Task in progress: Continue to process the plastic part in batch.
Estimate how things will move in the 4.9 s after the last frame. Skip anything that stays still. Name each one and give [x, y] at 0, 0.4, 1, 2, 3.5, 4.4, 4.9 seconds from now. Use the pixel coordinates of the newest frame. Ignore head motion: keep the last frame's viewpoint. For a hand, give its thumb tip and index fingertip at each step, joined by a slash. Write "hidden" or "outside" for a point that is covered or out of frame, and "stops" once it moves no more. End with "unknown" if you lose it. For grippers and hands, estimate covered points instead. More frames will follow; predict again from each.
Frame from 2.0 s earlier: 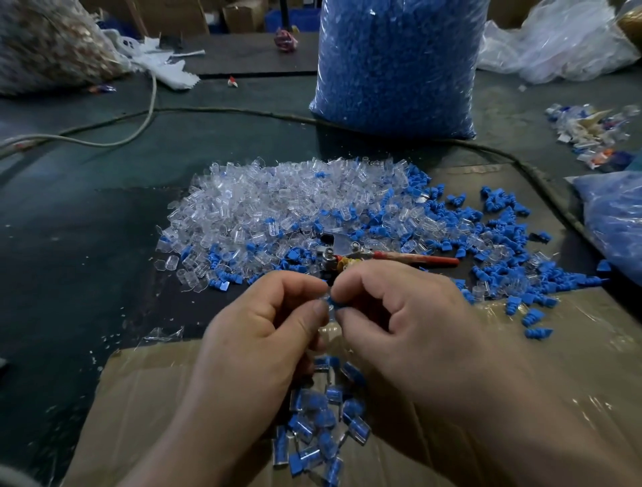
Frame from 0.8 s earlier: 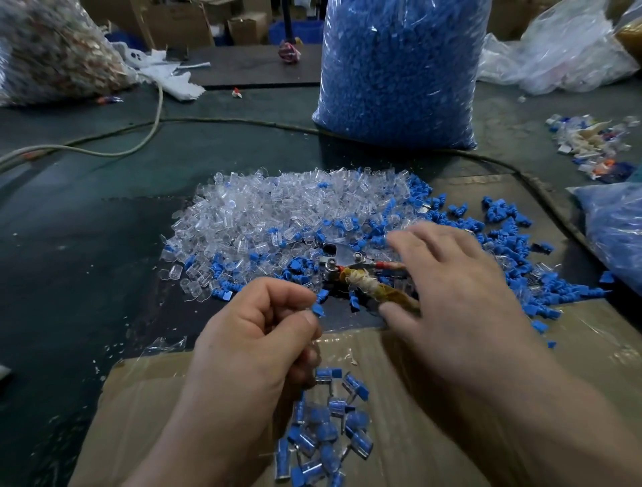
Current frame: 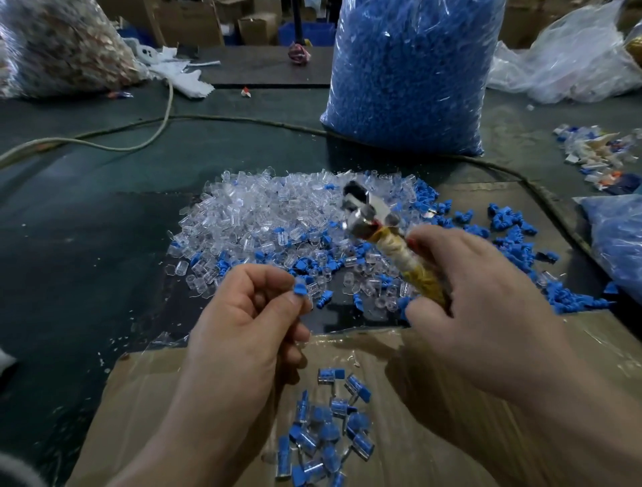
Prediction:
pliers with red and yellow handles: [391, 241] [364, 300] [363, 300] [394, 262] stops
blue and clear plastic part: [300, 287] [299, 293] [299, 287] [333, 315] hidden hidden hidden
left hand: [290, 302]/[296, 289] [296, 297]/[295, 283] [292, 298]/[296, 284] [325, 321]/[333, 303] [305, 301]/[286, 252] [319, 321]/[308, 294] [313, 317]/[320, 295]
right hand: [407, 299]/[397, 246] [393, 347]/[356, 274] [371, 338]/[348, 281] [338, 321]/[347, 331] [346, 322]/[345, 302] [325, 321]/[340, 307] [329, 316]/[349, 314]

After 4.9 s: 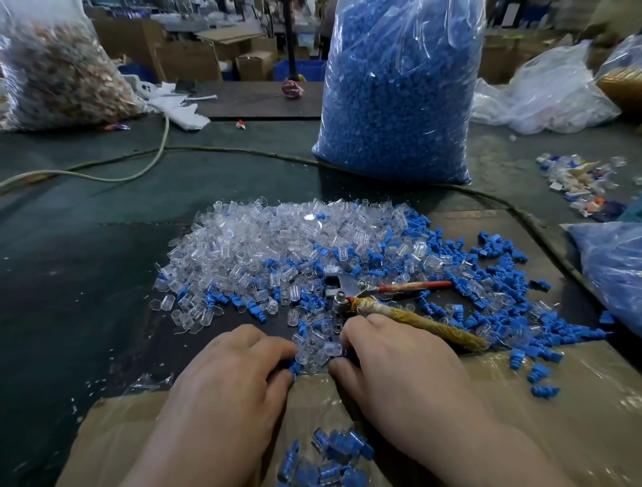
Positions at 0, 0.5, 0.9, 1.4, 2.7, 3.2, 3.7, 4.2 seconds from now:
pliers with red and yellow handles: [381, 299] [381, 299] [381, 299] [381, 299] [372, 305] [390, 275] [357, 337] [360, 346]
small clear plastic cap: hidden hidden [282, 324] [312, 338] [306, 349] [291, 328] [284, 318] [290, 322]
small blue plastic insert: hidden hidden [337, 334] [318, 339] [313, 351] [296, 332] [285, 326] [290, 332]
left hand: [302, 354]/[310, 331] [321, 362]/[317, 339] [297, 335]/[290, 311] [320, 354]/[315, 338] [310, 365]/[307, 356] [301, 347]/[293, 338] [290, 338]/[282, 328] [284, 341]/[291, 333]
right hand: [318, 354]/[339, 351] [337, 331]/[335, 326] [341, 322]/[335, 332] [325, 342]/[315, 337] [373, 326]/[387, 268] [395, 313]/[397, 264] [373, 381]/[347, 316] [366, 385]/[341, 325]

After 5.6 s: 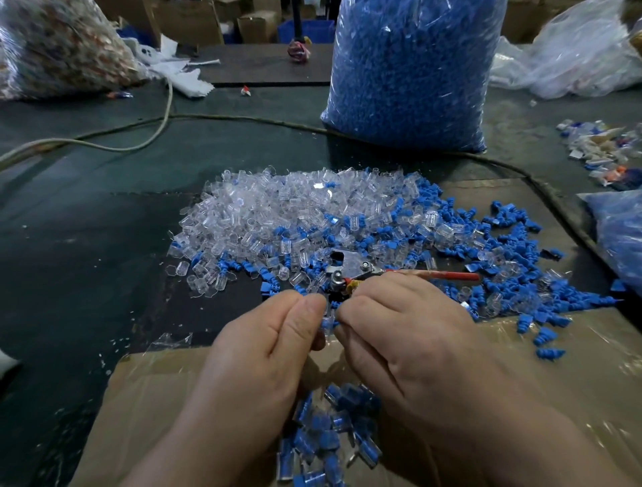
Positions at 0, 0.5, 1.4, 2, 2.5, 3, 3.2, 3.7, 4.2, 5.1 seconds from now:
pliers with red and yellow handles: [381, 275] [381, 275] [381, 275] [380, 282] [383, 279] [380, 300] [378, 301] [378, 299] [376, 304] [379, 312]
small clear plastic cap: [327, 321] [334, 322] [330, 313] [328, 308] [314, 309] [303, 281] [309, 284] [305, 280] [311, 281] [319, 288]
small blue plastic insert: [328, 325] [334, 328] [336, 315] [337, 306] [320, 312] [305, 289] [310, 293] [307, 291] [312, 292] [318, 299]
left hand: [318, 286]/[321, 332] [324, 300]/[318, 346] [362, 321]/[346, 324] [317, 295]/[349, 298] [304, 294]/[318, 315] [288, 286]/[300, 282] [298, 296]/[307, 280] [290, 290]/[298, 272] [301, 299]/[311, 281] [305, 306]/[316, 294]
right hand: [338, 318]/[346, 334] [340, 319]/[359, 348] [351, 335]/[366, 377] [386, 295]/[397, 235] [389, 301]/[390, 265] [392, 331]/[374, 280] [389, 335]/[370, 280] [389, 336]/[368, 270] [386, 338]/[362, 269] [381, 350]/[358, 287]

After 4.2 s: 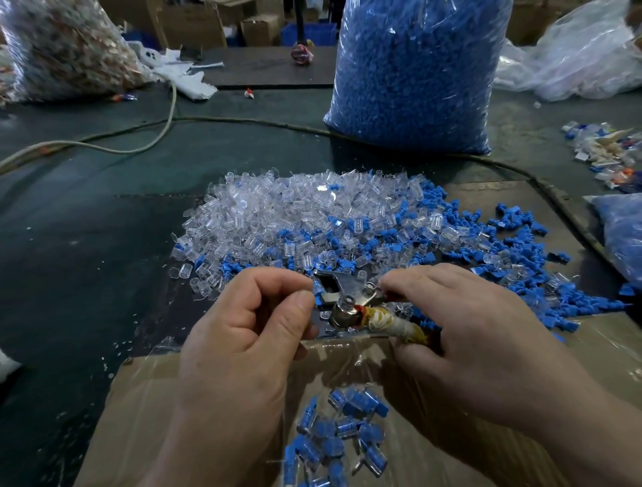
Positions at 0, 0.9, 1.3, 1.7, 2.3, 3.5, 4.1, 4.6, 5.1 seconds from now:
pliers with red and yellow handles: [383, 310] [386, 319] [387, 322] [383, 324] [387, 323] [399, 286] stops
small clear plastic cap: [317, 287] [324, 293] [324, 296] [319, 295] [325, 294] [332, 327] [340, 325] hidden hidden
small blue plastic insert: [318, 298] [323, 305] [323, 306] [318, 306] [324, 301] [332, 332] [341, 332] hidden hidden
left hand: [307, 305]/[316, 287] [311, 312]/[322, 300] [314, 312]/[322, 296] [308, 312]/[318, 298] [321, 290]/[320, 293] [329, 290]/[319, 328] [335, 316]/[325, 348] [368, 373]/[350, 354] [278, 322]/[272, 325]
right hand: [393, 345]/[368, 274] [388, 357]/[363, 292] [381, 356]/[368, 307] [383, 347]/[389, 334] [384, 340]/[404, 338] [346, 331]/[342, 337] [353, 316]/[359, 355] [352, 373]/[362, 372] [325, 334]/[344, 329]

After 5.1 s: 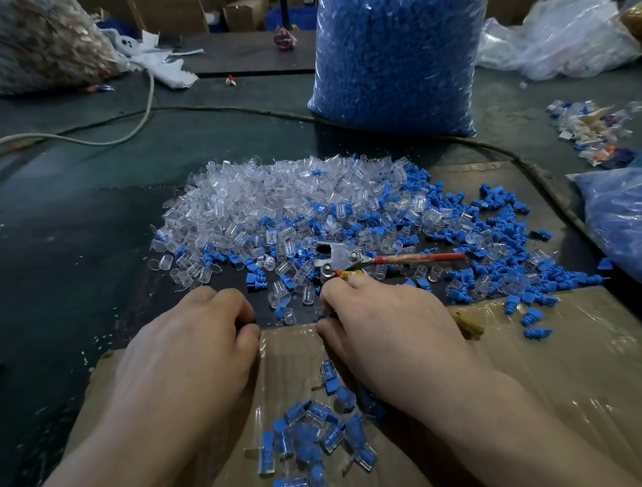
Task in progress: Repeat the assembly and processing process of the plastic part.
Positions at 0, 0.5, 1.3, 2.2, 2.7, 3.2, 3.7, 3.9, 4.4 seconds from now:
blue and clear plastic part: hidden hidden hidden hidden hidden hidden [314, 285] [311, 292] [311, 303]
left hand: [260, 307]/[254, 311] [300, 305]/[290, 292] [312, 318]/[317, 297] [276, 304]/[285, 285] [292, 306]/[300, 288] [274, 277]/[274, 261] [317, 302]/[299, 266] [312, 293]/[293, 272] [312, 277]/[312, 282]
right hand: [305, 317]/[325, 312] [321, 305]/[327, 303] [313, 311]/[336, 312] [316, 304]/[305, 278] [311, 303]/[304, 274] [312, 298]/[313, 269] [317, 292]/[314, 282] [312, 303]/[307, 303] [315, 301]/[306, 298]

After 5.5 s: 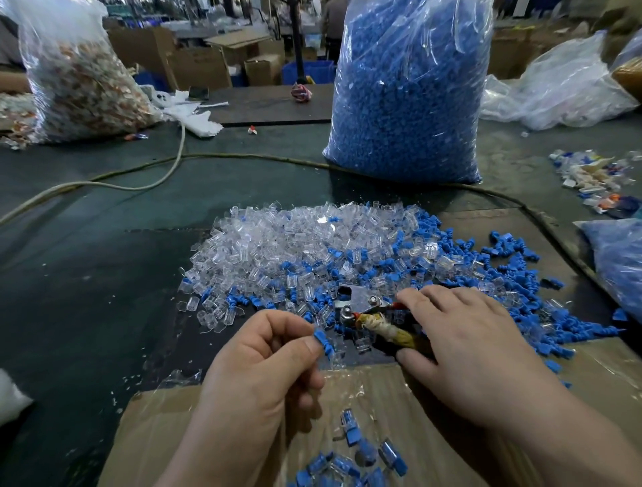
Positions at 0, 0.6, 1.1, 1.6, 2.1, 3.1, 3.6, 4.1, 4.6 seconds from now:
pliers with red and yellow handles: [383, 318] [367, 332] [362, 341] [365, 346] [377, 328] [389, 315] stops
blue and clear plastic part: [323, 340] [304, 326] [299, 321] [298, 320] [325, 349] hidden hidden hidden hidden
left hand: [318, 346]/[315, 347] [304, 338]/[297, 336] [304, 340]/[292, 331] [307, 344]/[292, 328] [321, 352]/[321, 342] [345, 409]/[336, 393] [323, 359]/[306, 324] [331, 359]/[328, 333] [336, 362]/[332, 347]
right hand: [389, 344]/[394, 276] [377, 368]/[359, 321] [368, 380]/[344, 319] [365, 380]/[351, 343] [359, 354]/[370, 309] [351, 357]/[366, 361] [316, 367]/[326, 339] [326, 353]/[333, 350] [328, 352]/[334, 356]

